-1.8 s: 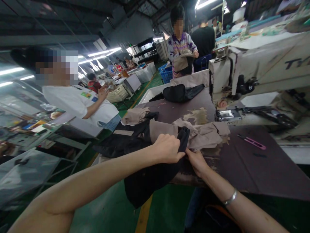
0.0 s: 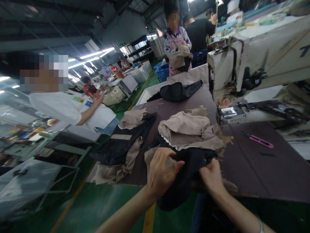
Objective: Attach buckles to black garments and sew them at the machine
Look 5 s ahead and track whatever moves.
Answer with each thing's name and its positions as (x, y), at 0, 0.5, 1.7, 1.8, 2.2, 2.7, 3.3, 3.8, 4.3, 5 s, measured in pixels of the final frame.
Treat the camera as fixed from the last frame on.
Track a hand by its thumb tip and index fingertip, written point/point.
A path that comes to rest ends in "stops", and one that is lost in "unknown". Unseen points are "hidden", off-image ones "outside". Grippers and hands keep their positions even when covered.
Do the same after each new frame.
black garment with beige lining: (186, 154) (184, 158) (192, 167) (194, 170) (195, 173) (195, 179) (194, 178) (195, 177) (195, 176) (197, 174)
left hand: (181, 162)/(177, 155) (178, 154)/(177, 156) (181, 177)/(179, 179) (186, 182)/(182, 181) (181, 172)/(181, 170) (198, 182)/(194, 173) (199, 188)/(207, 188) (202, 199)/(203, 172) (191, 185)/(199, 181) (200, 182)/(202, 177)

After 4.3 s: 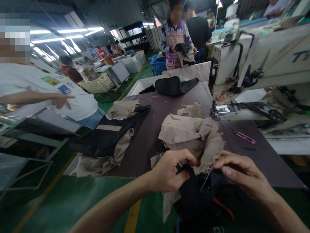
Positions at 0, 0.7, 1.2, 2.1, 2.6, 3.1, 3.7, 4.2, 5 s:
black garment with beige lining: (191, 165) (193, 163) (193, 164) (194, 164) (195, 165) (196, 166) (198, 163) stops
left hand: (187, 174)/(195, 170) (196, 170)/(198, 165) (193, 165)/(197, 166) (211, 174)/(202, 171) (211, 171)/(214, 167) (212, 140)/(205, 143) (204, 194)/(197, 201) (217, 174)/(217, 170) (209, 167)/(200, 171)
right hand: (222, 173)/(213, 171) (219, 169)/(217, 167) (223, 169)/(220, 170) (220, 179)/(218, 166) (212, 176)/(216, 165) (211, 176)/(213, 168) (213, 168)/(216, 162) (213, 176)/(216, 168) (210, 183)/(210, 162)

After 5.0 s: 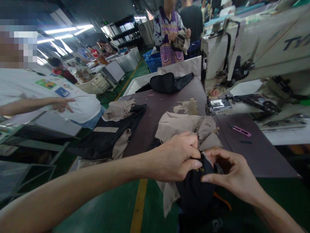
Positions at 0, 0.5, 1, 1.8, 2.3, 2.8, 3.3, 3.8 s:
left hand: (200, 165)/(192, 170) (204, 167)/(201, 166) (204, 167)/(203, 166) (205, 170)/(199, 167) (208, 175)/(201, 169) (200, 177)/(200, 173) (194, 179)/(196, 174) (199, 175)/(196, 171)
right hand: (203, 180)/(203, 159) (208, 172)/(209, 157) (217, 176)/(213, 164) (214, 166)/(215, 169) (209, 170)/(209, 166) (216, 169)/(217, 167) (223, 166)/(224, 165) (216, 168)/(216, 168)

